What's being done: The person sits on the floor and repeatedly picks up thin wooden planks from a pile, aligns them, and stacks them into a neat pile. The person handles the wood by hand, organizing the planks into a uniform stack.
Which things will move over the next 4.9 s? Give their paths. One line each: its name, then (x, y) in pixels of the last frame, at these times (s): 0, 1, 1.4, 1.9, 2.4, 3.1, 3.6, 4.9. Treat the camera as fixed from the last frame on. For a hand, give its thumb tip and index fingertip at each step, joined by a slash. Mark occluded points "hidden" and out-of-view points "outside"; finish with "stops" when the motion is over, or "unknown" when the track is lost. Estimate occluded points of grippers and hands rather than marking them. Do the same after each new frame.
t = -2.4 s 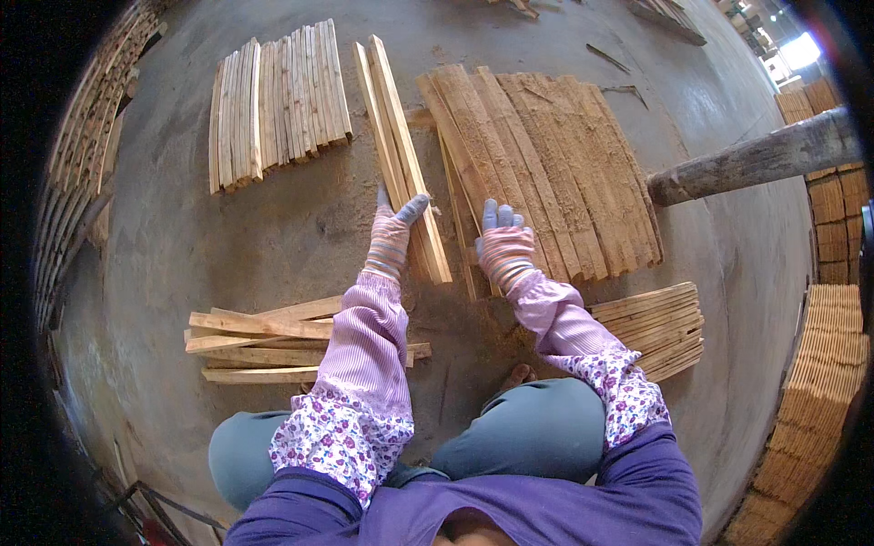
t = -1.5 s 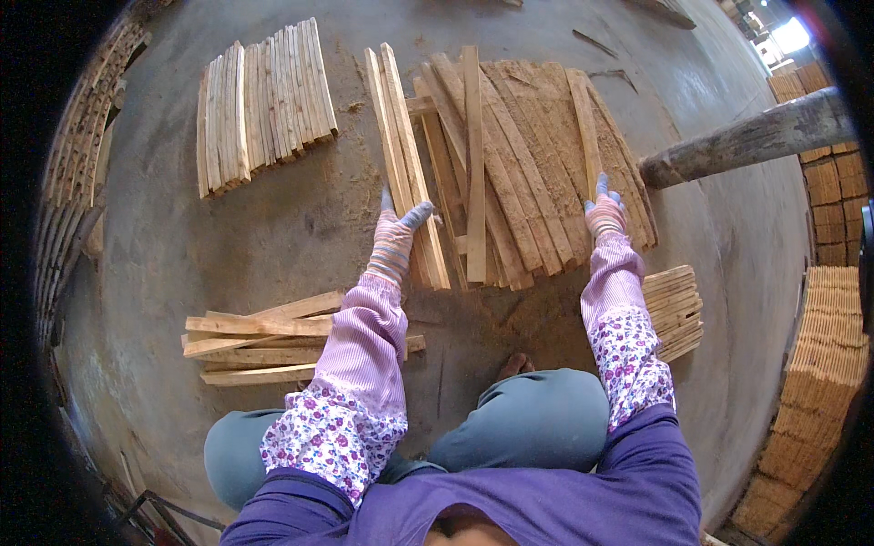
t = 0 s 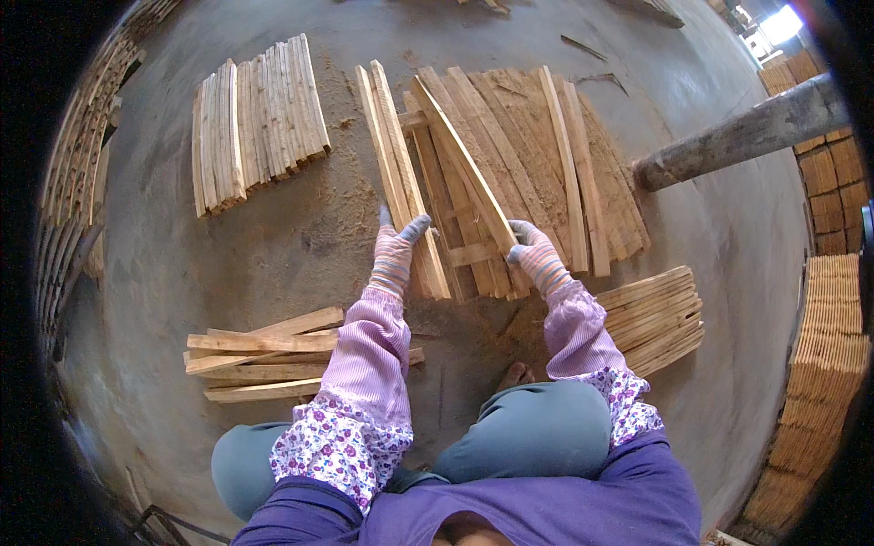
bundle of thin wooden planks: (402, 175) (401, 178) (411, 179) (410, 177) (413, 181) (406, 180) (438, 178) (450, 186)
thin wooden plank: (462, 157) (481, 146) (561, 158) (562, 167) stops
thin wooden plank: hidden hidden (479, 171) (475, 158) (483, 174) (604, 172) stops
thin wooden plank with dark tip: hidden hidden hidden hidden hidden (481, 178) (482, 162) (292, 330)
left hand: (428, 217)/(398, 195) (426, 221)/(399, 198) (437, 224)/(408, 200) (436, 220)/(403, 197) (438, 222)/(406, 198) (436, 220)/(406, 197) (475, 219)/(431, 196) (251, 355)/(250, 330)
right hand: (508, 249)/(502, 223) (502, 245)/(513, 231) (565, 228)/(593, 203) (514, 230)/(514, 218) (512, 225)/(509, 215) (560, 226)/(584, 208) (521, 249)/(516, 227) (544, 247)/(544, 230)

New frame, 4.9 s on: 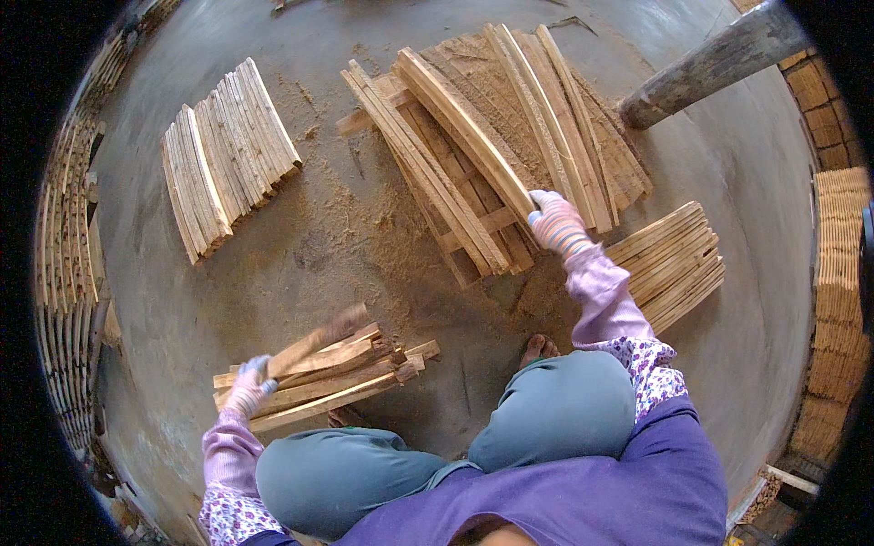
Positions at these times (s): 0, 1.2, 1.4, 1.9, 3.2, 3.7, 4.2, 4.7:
thin wooden plank: (471, 134) (447, 160) stops
thin wooden plank: hidden (485, 138) (485, 138) (460, 123) (335, 333) stops
thin wooden plank: hidden hidden hidden (490, 133) (458, 109) (252, 255) (287, 333) hidden
thin wooden plank: hidden hidden hidden hidden hidden (480, 131) (476, 149) (452, 153)
left hand: (273, 383)/(268, 358) (484, 211)/(428, 174) (477, 212)/(424, 175) (483, 211)/(432, 177) (338, 302)/(325, 273) (251, 224)/(245, 222) (286, 368)/(284, 337) (379, 264)/(369, 225)
right hand: (538, 212)/(535, 195) (517, 254)/(517, 243) (500, 219)/(497, 194) (498, 189)/(503, 167) (497, 206)/(509, 171) (515, 209)/(510, 190) (518, 221)/(504, 191) (491, 223)/(482, 200)

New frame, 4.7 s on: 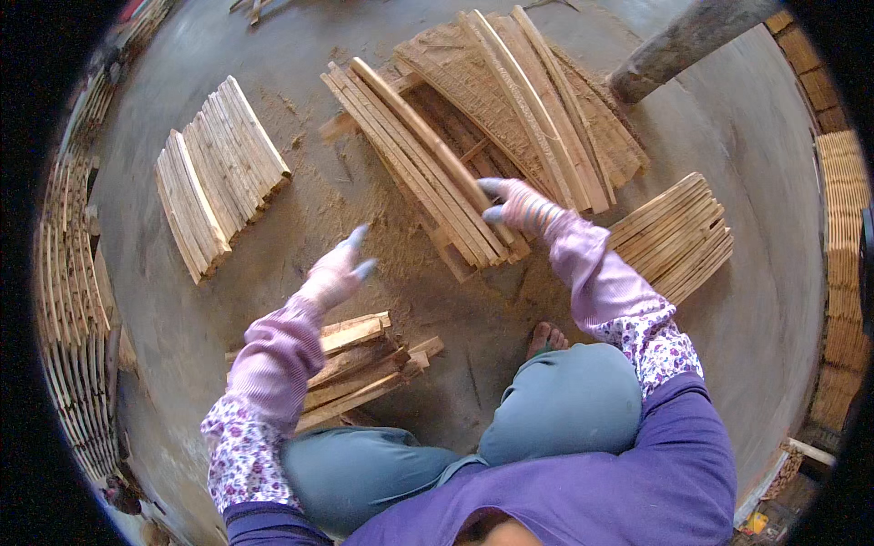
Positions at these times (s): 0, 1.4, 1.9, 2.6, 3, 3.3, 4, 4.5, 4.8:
thin wooden plank: (554, 109) (540, 115) (536, 117) (535, 110) (546, 111) (537, 114) hidden hidden hidden
thin wooden plank: (535, 106) (522, 115) (520, 119) (515, 112) (515, 117) (520, 117) (525, 95) (599, 151) (664, 222)
thin wooden plank: (520, 109) (508, 114) (506, 117) (501, 111) (496, 115) (500, 115) (503, 97) (588, 148) (655, 218)
thin wooden plank: (574, 101) (555, 104) (554, 113) (549, 108) (555, 110) (549, 111) hidden hidden hidden
left hand: (372, 266)/(359, 228) (561, 204)/(523, 171) (560, 197)/(511, 166) (546, 193)/(511, 153) (524, 192)/(495, 158) (530, 191)/(506, 160) (541, 202)/(503, 167) (497, 185)/(482, 156) (542, 230)/(538, 201)
right hand: (481, 215)/(470, 191) (544, 149)/(577, 118) (559, 153)/(552, 132) (542, 151)/(545, 120) (567, 141)/(552, 121) (552, 140)/(548, 121) (507, 156)/(543, 121) (598, 218)/(618, 187) (658, 274)/(648, 249)

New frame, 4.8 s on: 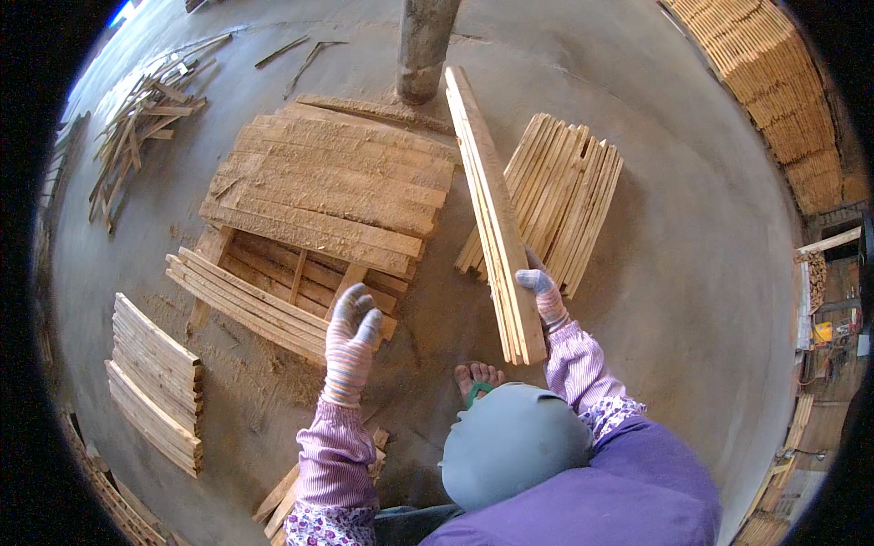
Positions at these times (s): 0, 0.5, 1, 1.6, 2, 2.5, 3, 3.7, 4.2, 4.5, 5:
thin wooden plank: (498, 212) (615, 209) (602, 227) hidden hidden hidden hidden hidden hidden hidden hidden
thin wooden plank: (488, 214) (603, 210) (590, 226) hidden hidden hidden hidden hidden hidden hidden hidden
thin wooden plank: hidden hidden hidden (279, 248) (348, 181) (648, 236) (613, 231) stops
thin wooden plank: hidden hidden hidden hidden (294, 243) (306, 242) (289, 279) (267, 286) stops
thin wooden plank: hidden hidden hidden hidden (313, 224) (313, 224) (313, 224) (313, 224) (306, 221) (269, 268) (276, 282)
left hand: (375, 313)/(360, 286) (379, 326)/(371, 299) (392, 330)/(381, 302) (318, 311)/(266, 302) (320, 306)/(268, 304) (329, 248)/(302, 254) (268, 275)/(294, 267) (321, 297)/(259, 298) (322, 298)/(284, 286) (323, 291)/(282, 286) (332, 296)/(286, 288)
right hand: (519, 272)/(503, 246) (589, 258)/(611, 244) (586, 252)/(611, 245) (366, 266)/(352, 228) (462, 244)/(460, 226) (637, 275)/(640, 277) (572, 217)/(583, 208) (339, 304)/(335, 286) (369, 229)/(363, 223) (348, 309)/(344, 293) (389, 251)/(380, 237)

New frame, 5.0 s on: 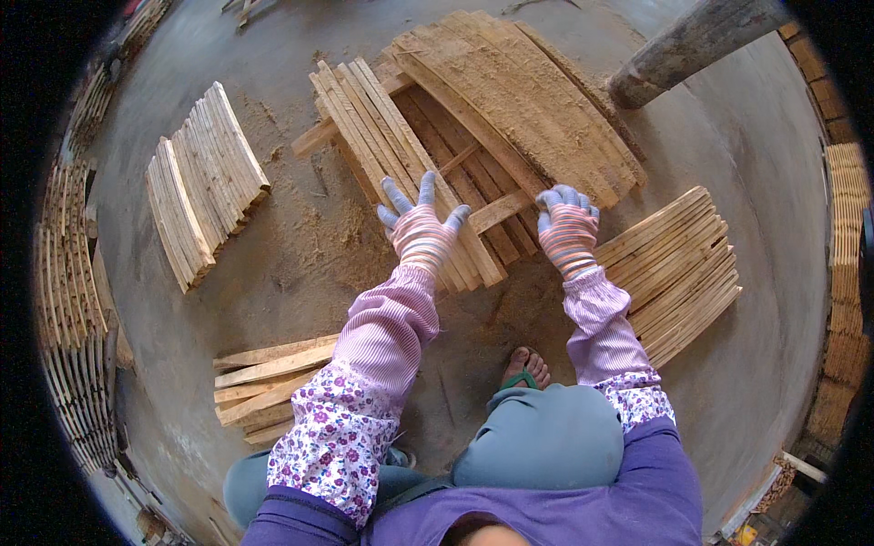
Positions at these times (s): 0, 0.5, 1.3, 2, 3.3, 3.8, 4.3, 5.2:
thin wooden plank: (478, 130) (471, 145) (430, 170) stops
thin wooden plank: hidden hidden (559, 133) (713, 350) (711, 331) (711, 331) (711, 331) hidden
thin wooden plank: hidden hidden hidden (505, 136) (475, 131) (272, 357) (287, 355) (335, 359)
thin wooden plank: hidden hidden hidden hidden (522, 135) (494, 118) (474, 128) (729, 322)
left hand: (469, 215)/(426, 177) (469, 213)/(426, 177) (466, 215)/(424, 176) (448, 209)/(409, 171) (459, 226)/(481, 169) (324, 348)/(319, 331) (325, 363)/(321, 342) (356, 333)/(357, 306)
right hand: (543, 212)/(546, 195) (530, 216)/(514, 198) (597, 196)/(604, 167) (675, 375)/(670, 382) (535, 234)/(522, 231) (568, 204)/(568, 180) (514, 230)/(528, 192) (674, 366)/(678, 370)

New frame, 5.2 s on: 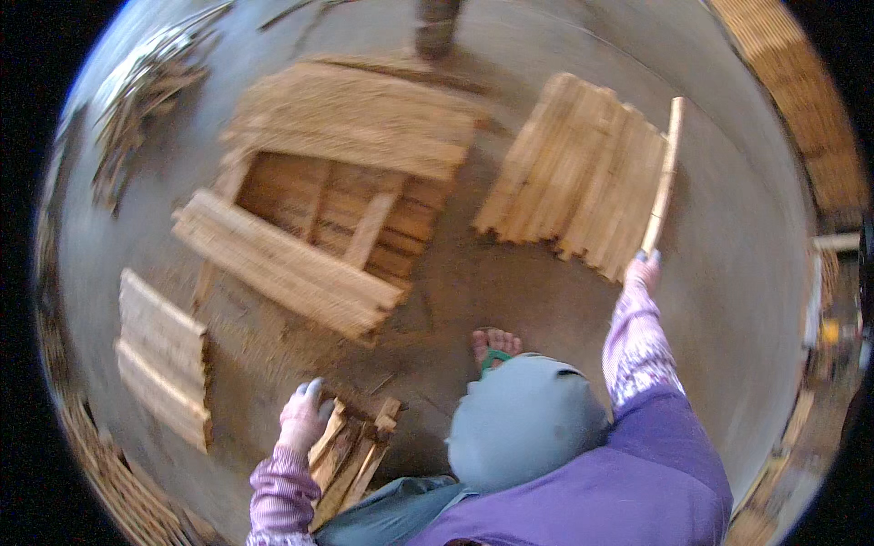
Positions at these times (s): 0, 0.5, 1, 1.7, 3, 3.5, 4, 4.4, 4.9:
thin wooden plank: (317, 440) (309, 443) (264, 467) stops
thin wooden plank: (665, 177) (651, 210) (646, 199) stops
thin wooden plank: hidden hidden (305, 147) (293, 157) (311, 177) (282, 170) (681, 187) (661, 209) (653, 193)
left hand: (331, 406)/(320, 384) (340, 419)/(329, 399) (355, 294)/(337, 267) (346, 265)/(327, 239) (344, 266)/(326, 238) (346, 267)/(325, 240) (330, 270)/(313, 244) (329, 276)/(313, 248) (339, 270)/(320, 244)
right hand: (642, 251)/(649, 251) (638, 245)/(645, 250) (399, 170)/(384, 138) (403, 172)/(388, 158) (423, 214)/(424, 214) (375, 194)/(372, 172) (659, 242)/(664, 245) (643, 244)/(645, 251) (414, 122)/(439, 96)

